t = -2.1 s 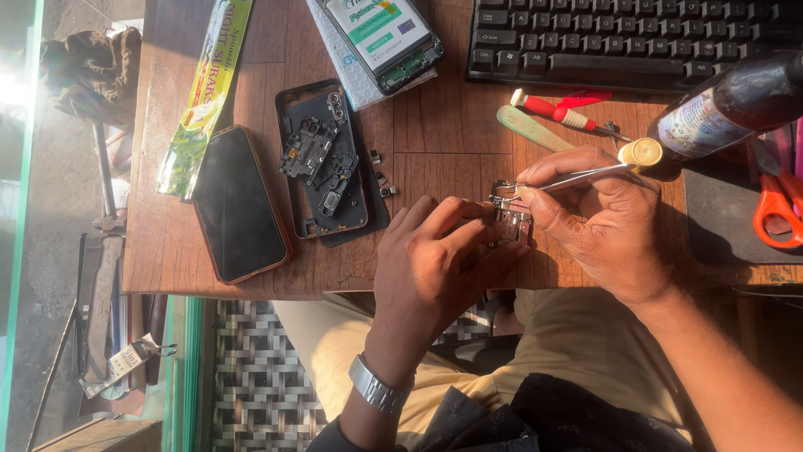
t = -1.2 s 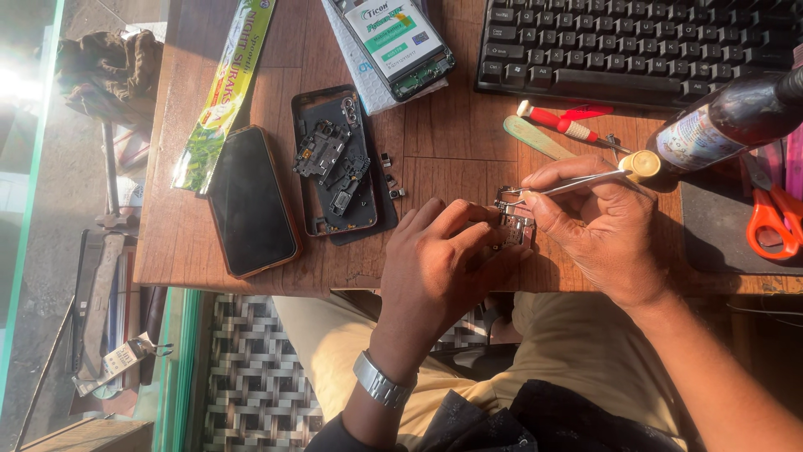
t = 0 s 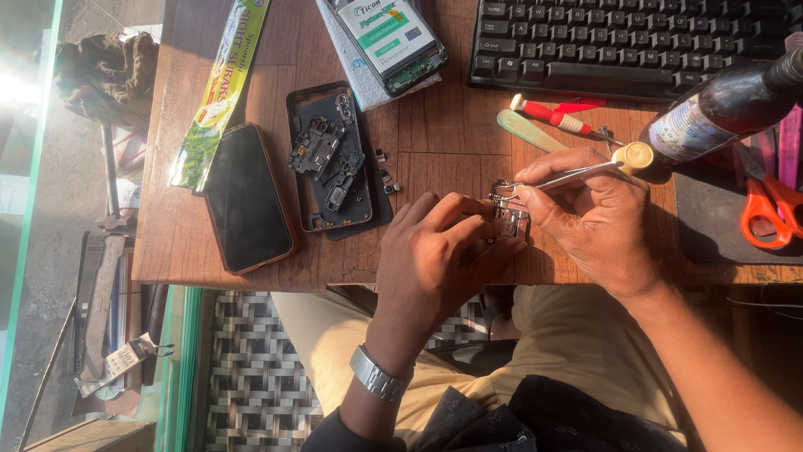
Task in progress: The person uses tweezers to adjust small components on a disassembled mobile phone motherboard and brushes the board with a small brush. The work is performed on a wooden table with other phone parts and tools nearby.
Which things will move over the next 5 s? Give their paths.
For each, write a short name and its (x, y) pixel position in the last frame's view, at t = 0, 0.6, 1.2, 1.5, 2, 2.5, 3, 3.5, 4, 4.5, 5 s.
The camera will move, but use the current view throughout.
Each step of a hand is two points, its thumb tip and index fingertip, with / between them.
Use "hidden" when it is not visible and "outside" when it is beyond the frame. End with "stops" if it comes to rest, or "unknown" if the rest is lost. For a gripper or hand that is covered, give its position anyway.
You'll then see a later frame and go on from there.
metal tweezers: (565, 177) (562, 184) (551, 182) (551, 185) (555, 196) (550, 200) (543, 199) (547, 192) (552, 190) (549, 184) (557, 182)
phone motherboard: (507, 215) (499, 225) (491, 223) (490, 227) (491, 239) (486, 243) (482, 239) (487, 232) (489, 228) (491, 221) (499, 218)
left hand: (509, 248)/(485, 234) (513, 262)/(484, 246) (505, 260)/(479, 244) (500, 267)/(473, 248) (501, 277)/(470, 261) (494, 279)/(466, 262) (491, 278)/(463, 259) (497, 265)/(471, 250) (497, 264)/(472, 249) (500, 258)/(473, 244) (509, 256)/(479, 243)
right hand: (522, 197)/(523, 177) (525, 203)/(526, 181) (515, 201)/(516, 180) (513, 206)/(513, 184) (512, 214)/(515, 192) (507, 218)/(507, 196) (502, 218)/(502, 196) (505, 209)/(508, 189) (513, 203)/(516, 185) (512, 202)/(515, 182) (519, 198)/(522, 179)

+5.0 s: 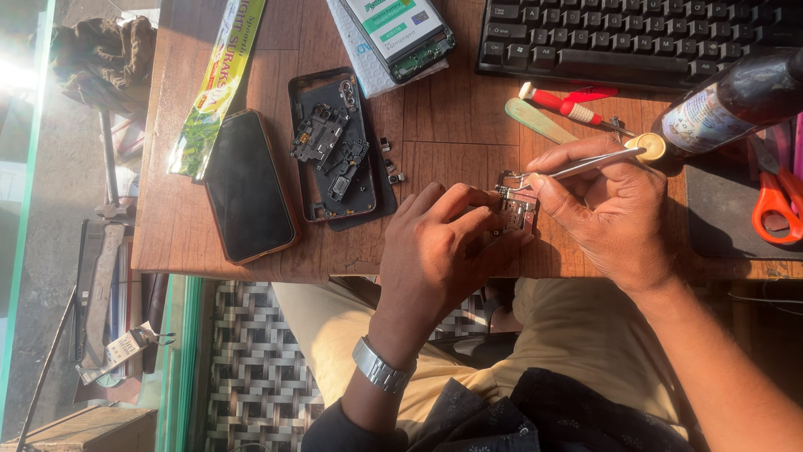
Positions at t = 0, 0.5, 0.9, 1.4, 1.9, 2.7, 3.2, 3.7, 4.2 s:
metal tweezers: (580, 166) (580, 165) (582, 164) (589, 163) (583, 166) (610, 158) (725, 188) outside outside
phone motherboard: (517, 205) (518, 204) (521, 204) (525, 202) (524, 202) (536, 202) (620, 229) (670, 59) outside
left hand: (526, 244)/(494, 231) (525, 241)/(499, 227) (529, 243)/(501, 226) (535, 239)/(504, 223) (533, 237)/(506, 221) (544, 238)/(516, 221) (648, 248)/(590, 220) (647, 82)/(689, 21) (719, 45)/outside
right hand: (538, 184)/(542, 163) (539, 184)/(544, 162) (542, 182)/(546, 161) (548, 180)/(556, 161) (546, 182)/(550, 162) (569, 171)/(578, 149) (678, 202)/(700, 190) outside outside

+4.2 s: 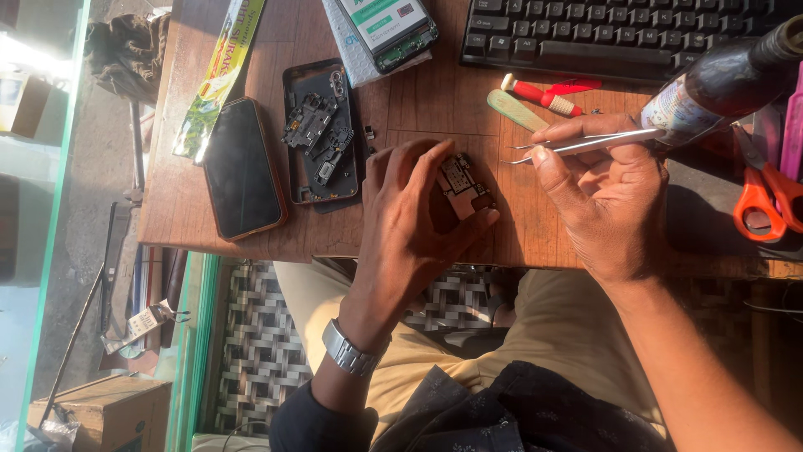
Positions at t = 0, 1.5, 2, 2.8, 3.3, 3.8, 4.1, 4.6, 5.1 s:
metal tweezers: (587, 143) (665, 324) (688, 320) (743, 313) (687, 294) (692, 297) (676, 304) (671, 291) (670, 301)
phone motherboard: (464, 187) (582, 329) (571, 383) (604, 308) (587, 311) (596, 311) (586, 322) (582, 309) (585, 315)
left hand: (491, 223)/(456, 153) (583, 358)/(567, 304) (576, 412)/(566, 363) (610, 340)/(593, 276) (595, 348)/(573, 282) (612, 351)/(582, 281) (598, 354)/(576, 294) (590, 344)/(567, 282) (593, 348)/(573, 288)
right hand: (540, 159)/(556, 137) (621, 323)/(631, 313) unknown

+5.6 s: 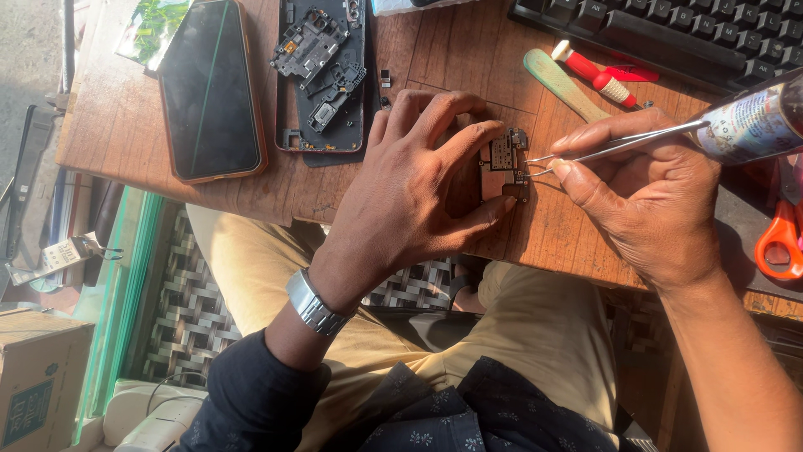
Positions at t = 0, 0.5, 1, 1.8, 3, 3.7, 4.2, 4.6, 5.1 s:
metal tweezers: (617, 146) (631, 149) (619, 140) (622, 146) (620, 141) (630, 136) (629, 127) (623, 126) (619, 128)
phone motherboard: (503, 167) (514, 171) (503, 163) (504, 169) (505, 163) (514, 154) stops
left hand: (501, 215)/(494, 127) (513, 218)/(508, 132) (505, 214)/(498, 122) (504, 219)/(498, 126) (503, 213)/(496, 121) (511, 205)/(505, 112) (511, 200)/(507, 109) stops
right hand: (563, 169)/(580, 151) (573, 173)/(591, 149) (565, 168)/(583, 145) (564, 171)/(582, 147) (561, 167)/(581, 148) (570, 157)/(590, 138) (575, 141)/(586, 127) (572, 141)/(582, 129) (568, 142)/(579, 128)

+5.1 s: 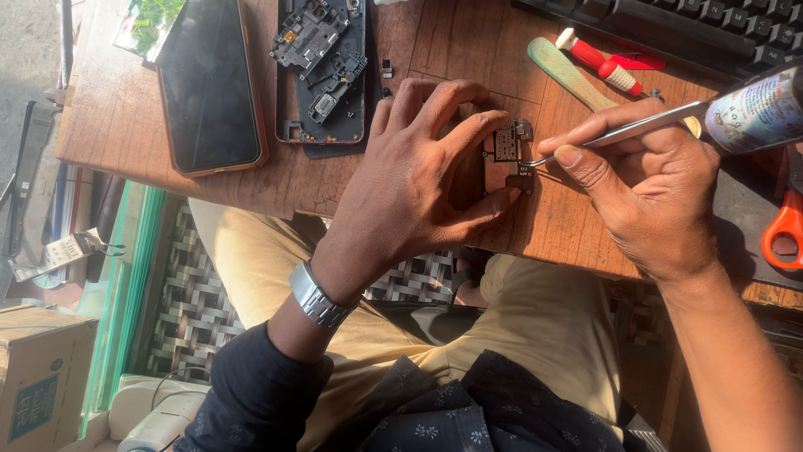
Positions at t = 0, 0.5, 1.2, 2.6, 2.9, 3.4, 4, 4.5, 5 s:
metal tweezers: (617, 136) (608, 137) (601, 140) (598, 140) (591, 140) (590, 140) (605, 119) (594, 146) (599, 149)
phone motherboard: (507, 158) (497, 160) (491, 162) (485, 164) (482, 164) (481, 164) (475, 144) (476, 159) (483, 165)
left hand: (507, 205)/(501, 116) (498, 207)/(492, 118) (490, 208)/(484, 120) (485, 212)/(478, 122) (484, 212)/(475, 123) (482, 212)/(474, 122) (473, 198)/(469, 102) (476, 208)/(468, 115) (482, 214)/(476, 124)
right hand: (566, 150)/(576, 136) (557, 153)/(569, 137) (550, 153)/(560, 139) (545, 154)/(555, 141) (543, 154)/(553, 137) (541, 155)/(552, 138) (549, 137)/(572, 106) (545, 160)/(564, 135) (551, 164)/(573, 139)

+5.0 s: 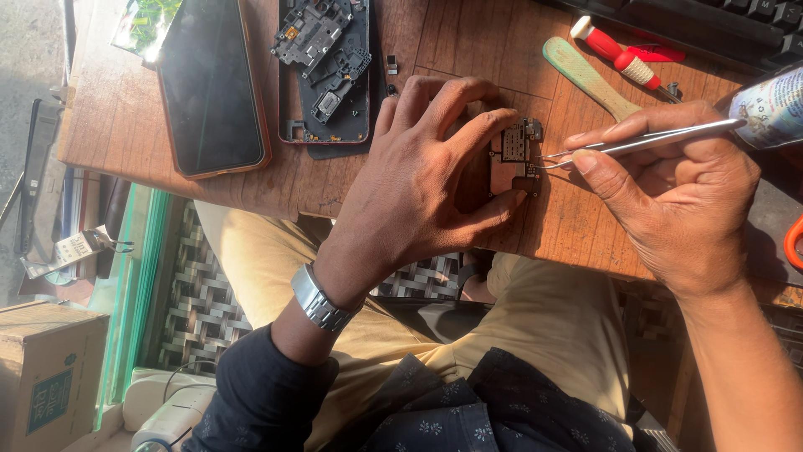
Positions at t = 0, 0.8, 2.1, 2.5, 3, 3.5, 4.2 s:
metal tweezers: (642, 142) (642, 162) (633, 174) (629, 179) (630, 182) (629, 183) (616, 195)
phone motherboard: (516, 158) (511, 171) (505, 187) (501, 189) (502, 193) (500, 195) (490, 199)
left hand: (513, 209)/(510, 116) (506, 225)/(503, 128) (502, 238)/(498, 143) (498, 241)/(497, 146) (501, 245)/(498, 148) (501, 244)/(496, 150) (489, 253)/(485, 155)
right hand: (589, 157)/(615, 132) (584, 173)/(610, 148) (575, 185)/(603, 161) (572, 190)/(599, 164) (570, 194)/(600, 169) (569, 197)/(598, 172) (561, 206)/(587, 186)

